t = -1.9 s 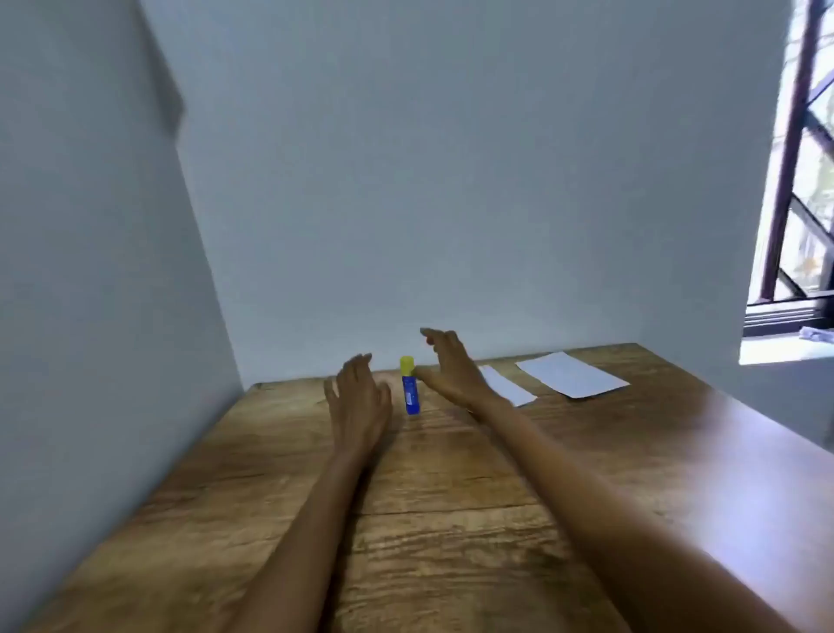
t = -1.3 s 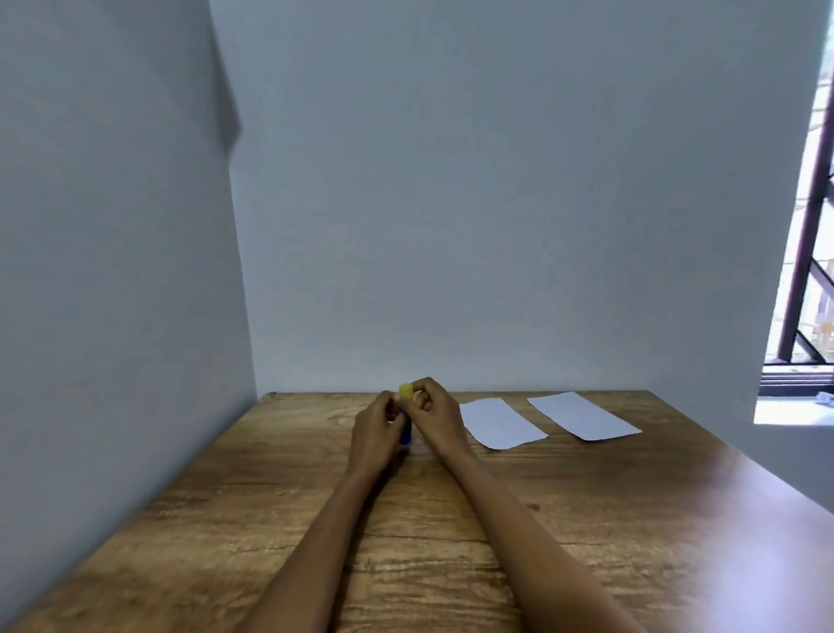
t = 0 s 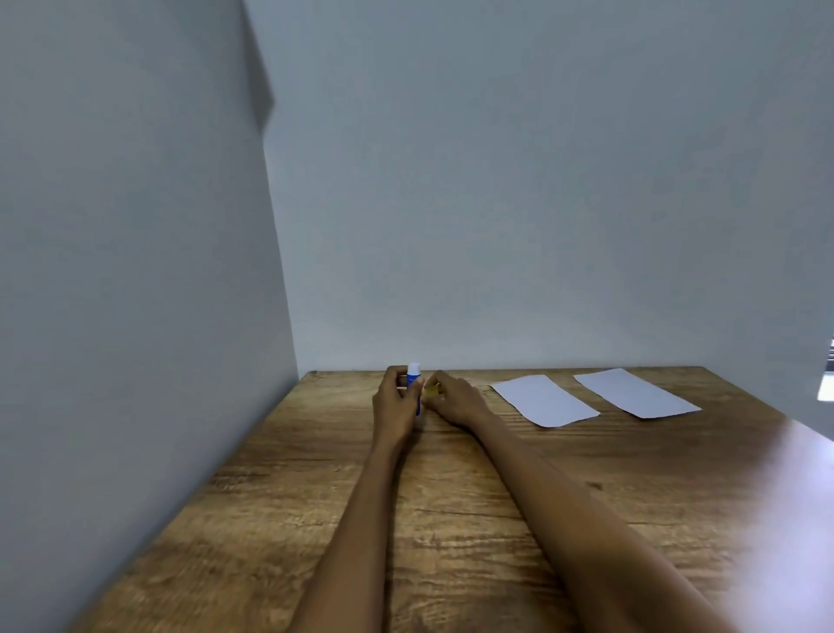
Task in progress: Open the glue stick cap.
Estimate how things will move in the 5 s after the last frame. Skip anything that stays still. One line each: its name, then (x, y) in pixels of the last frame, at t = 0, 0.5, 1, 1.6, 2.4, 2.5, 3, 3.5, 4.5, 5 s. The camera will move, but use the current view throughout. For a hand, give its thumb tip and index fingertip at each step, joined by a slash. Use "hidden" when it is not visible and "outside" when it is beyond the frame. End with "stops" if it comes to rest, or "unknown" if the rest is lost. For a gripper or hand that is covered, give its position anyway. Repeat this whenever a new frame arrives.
blue glue stick: (414, 388) (436, 373) (464, 362) (463, 362) (474, 361) (465, 362) (475, 361) (478, 366) stops
left hand: (419, 378)/(414, 373) (444, 357)/(432, 354) (472, 348)/(456, 344) (470, 349)/(455, 345) (479, 350)/(470, 344) (471, 350)/(462, 344) (481, 355)/(469, 346) (484, 360)/(480, 342) (478, 360)/(479, 350) (486, 363)/(485, 352)
right hand: (422, 398)/(429, 389) (454, 384)/(439, 393) (479, 360)/(459, 382) (479, 360)/(468, 395) (482, 356)/(459, 384) (476, 364)/(453, 375) (481, 369)/(458, 373) (485, 368)/(463, 381) (483, 370)/(472, 397) (488, 368)/(486, 402)

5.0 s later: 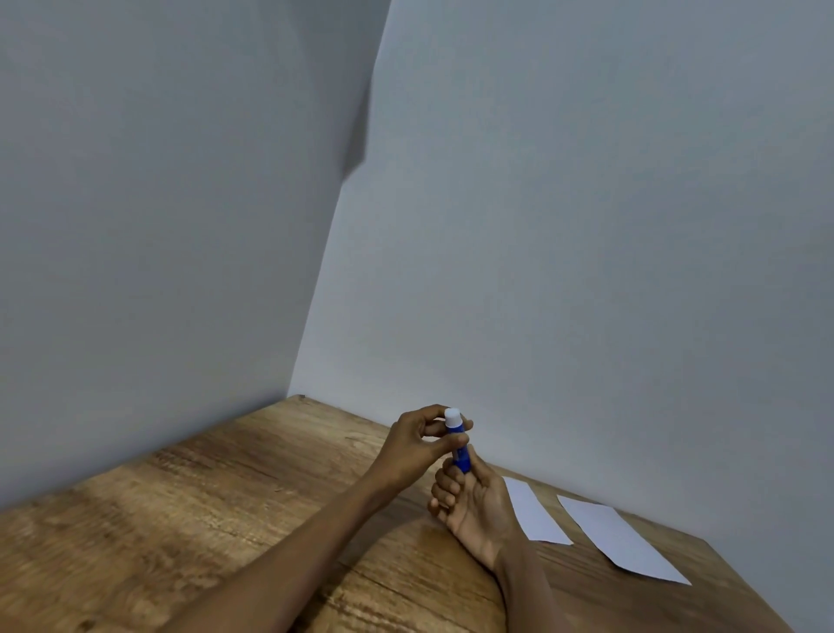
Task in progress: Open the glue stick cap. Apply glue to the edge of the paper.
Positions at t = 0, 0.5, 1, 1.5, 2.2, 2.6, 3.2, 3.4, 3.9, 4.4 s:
blue glue stick: (457, 440) (444, 437) (440, 436) (428, 452) (412, 471) stops
white paper sheet: (534, 512) (534, 512) (534, 512) (534, 512) (534, 512) (534, 512) (535, 496) (521, 493) (447, 556) (453, 562)
left hand: (464, 434)/(466, 422) (453, 425)/(454, 417) (448, 423)/(448, 417) (443, 459)/(435, 449) (433, 450)/(405, 407) (499, 504)/(478, 483) (514, 510)/(506, 494) (510, 517)/(507, 498) (358, 515)/(372, 516) (377, 524)/(394, 522)
right hand: (466, 444)/(452, 477) (459, 443)/(433, 468) (456, 445)/(435, 468) (413, 474)/(411, 472) (453, 472)/(452, 455) (564, 546)/(559, 522) (565, 510)/(570, 505) (551, 488)/(559, 480) (478, 524)/(469, 512) (406, 476)/(413, 483)

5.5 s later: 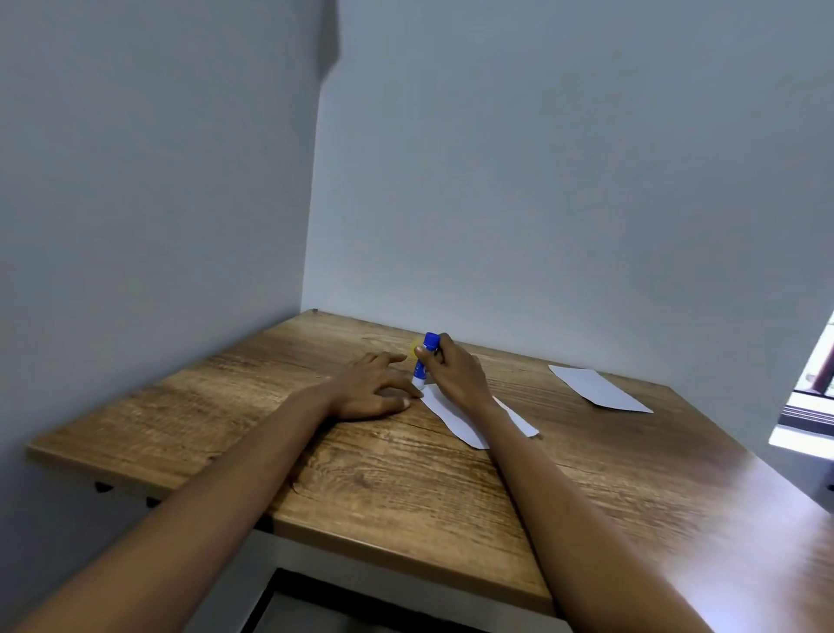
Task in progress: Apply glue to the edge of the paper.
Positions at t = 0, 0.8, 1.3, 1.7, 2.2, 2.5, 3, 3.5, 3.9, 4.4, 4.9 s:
blue glue stick: (425, 360) (501, 353) (480, 355) (470, 357) (467, 361) (468, 362) (475, 365) (490, 367) (494, 357) (482, 358) (478, 361)
white paper sheet: (467, 420) (467, 420) (467, 420) (467, 420) (467, 420) (465, 413) (448, 397) (439, 394) (429, 390) (438, 394) (439, 395)
left hand: (409, 400)/(423, 391) (412, 396)/(421, 389) (449, 398)/(456, 374) (455, 405)/(456, 387) (456, 407)/(456, 387) (449, 402)/(447, 382) (428, 390)/(419, 370) (421, 384)/(401, 359) (457, 395)/(462, 402) (466, 408)/(470, 393) (467, 398)/(468, 392)
right hand: (418, 346)/(430, 357) (501, 340)/(505, 351) (475, 342)/(484, 353) (463, 345)/(478, 349) (458, 349)/(478, 347) (460, 348)/(480, 348) (467, 350)/(486, 353) (488, 349)/(500, 355) (491, 339)/(501, 350) (475, 345)/(495, 345) (471, 346)/(490, 347)

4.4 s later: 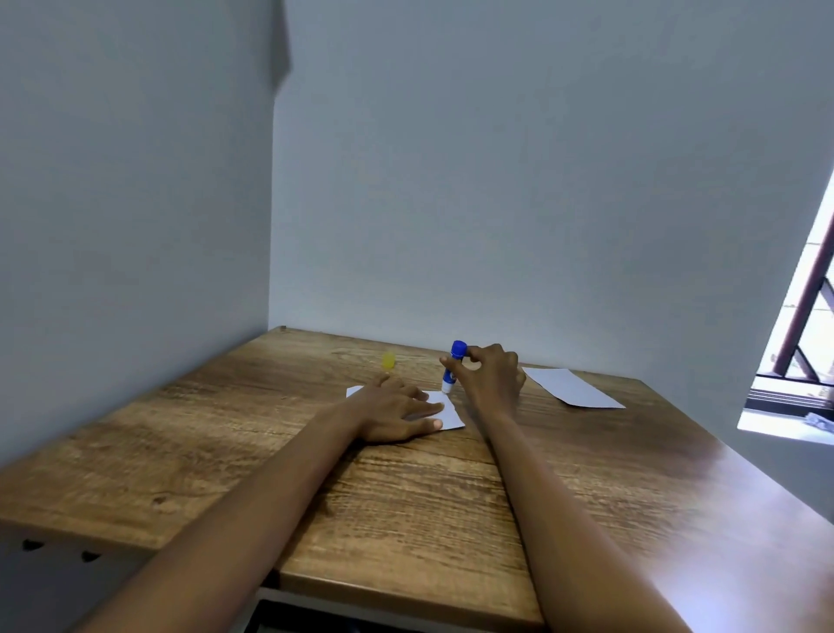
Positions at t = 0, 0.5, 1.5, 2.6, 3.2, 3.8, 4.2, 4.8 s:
blue glue stick: (452, 367) (449, 370) (447, 374) (443, 365) (441, 369) (436, 373) (440, 375) (449, 377)
white paper sheet: (409, 407) (410, 407) (388, 406) (427, 427) (435, 429) (426, 420) (413, 411) (405, 405)
left hand: (437, 420)/(442, 403) (438, 409)/(440, 402) (407, 385)/(403, 382) (426, 401)/(424, 400) (426, 421)/(420, 394) (416, 412)/(404, 385) (400, 401)/(379, 377) (391, 396)/(365, 376)
right hand: (444, 354)/(465, 352) (441, 355)/(460, 354) (438, 357)/(455, 362) (436, 352)/(456, 344) (434, 353)/(454, 350) (428, 359)/(448, 358) (429, 357)/(448, 360) (442, 359)/(458, 361)

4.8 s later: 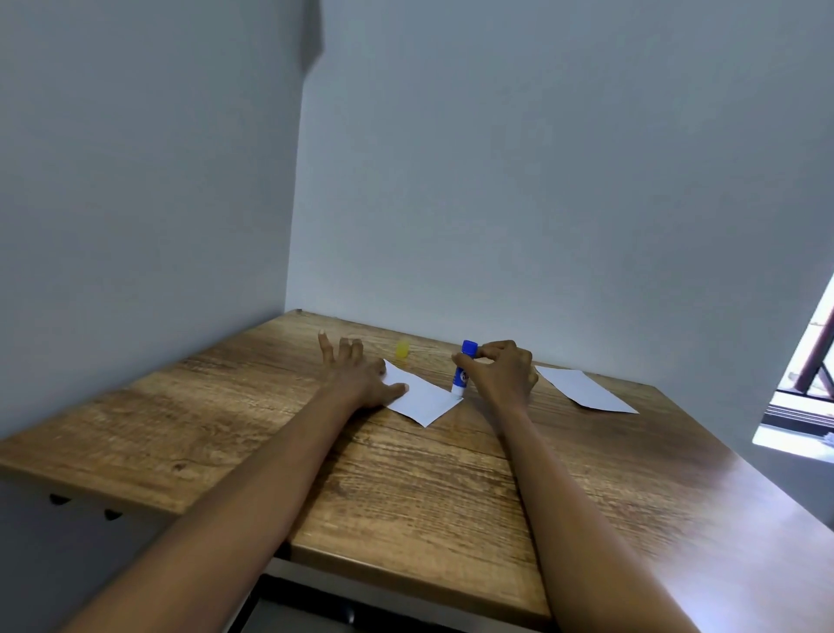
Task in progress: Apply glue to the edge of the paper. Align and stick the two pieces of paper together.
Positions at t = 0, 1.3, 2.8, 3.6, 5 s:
blue glue stick: (463, 369) (455, 334) (437, 339) stops
white paper sheet: (586, 390) (586, 390) (598, 387) (563, 350) (461, 359)
left hand: (404, 384)/(378, 363) (437, 312)/(447, 325) (591, 361)/(580, 370) (536, 341)/(531, 359) (422, 315)/(419, 303)
right hand: (457, 351)/(472, 354) (445, 341)/(451, 332) (622, 401)/(615, 407) (582, 355)/(574, 362) (480, 341)/(470, 342)

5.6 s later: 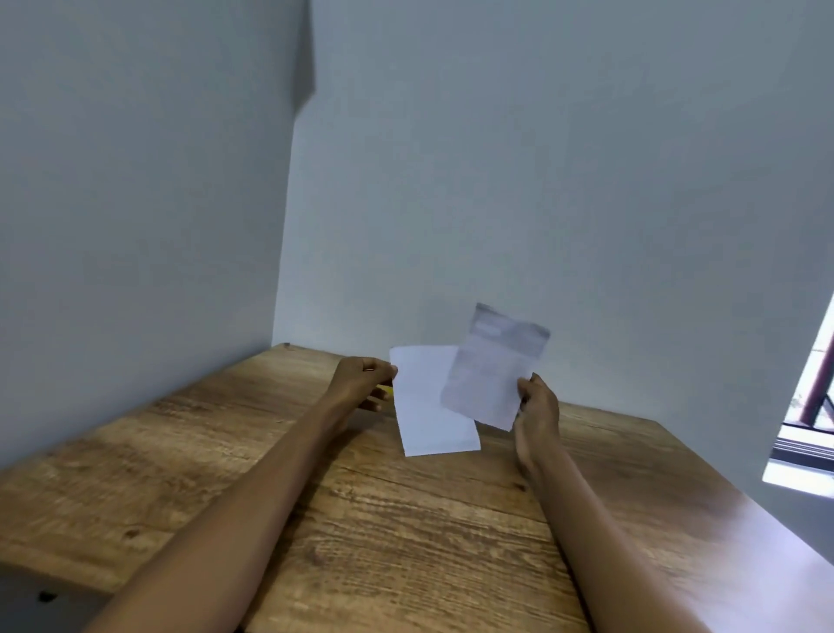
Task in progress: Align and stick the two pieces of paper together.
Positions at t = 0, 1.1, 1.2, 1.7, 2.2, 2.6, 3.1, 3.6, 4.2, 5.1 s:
white paper sheet: (427, 401) (424, 463) (425, 450) (424, 426) (438, 426) (425, 383) (430, 400) (435, 408) (416, 389) (418, 407)
white paper sheet: (495, 367) (430, 417) (436, 391) (441, 360) (453, 364) (511, 351) (444, 397) (452, 400) (470, 388) (462, 395)
left hand: (394, 368)/(397, 375) (424, 388)/(420, 402) (412, 371)/(410, 384) (403, 349)/(409, 363) (401, 358)/(406, 359) (387, 363)/(372, 351) (395, 364)/(395, 363) (402, 372)/(406, 373) (393, 369)/(393, 367) (402, 378)/(402, 379)
right hand: (516, 385)/(509, 381) (457, 386)/(444, 362) (471, 370)/(475, 338) (488, 373)/(482, 371) (489, 371)/(507, 363) (522, 365)/(524, 360) (475, 378)/(469, 377) (481, 376)/(476, 379) (502, 379)/(492, 382) (501, 375)/(493, 376)

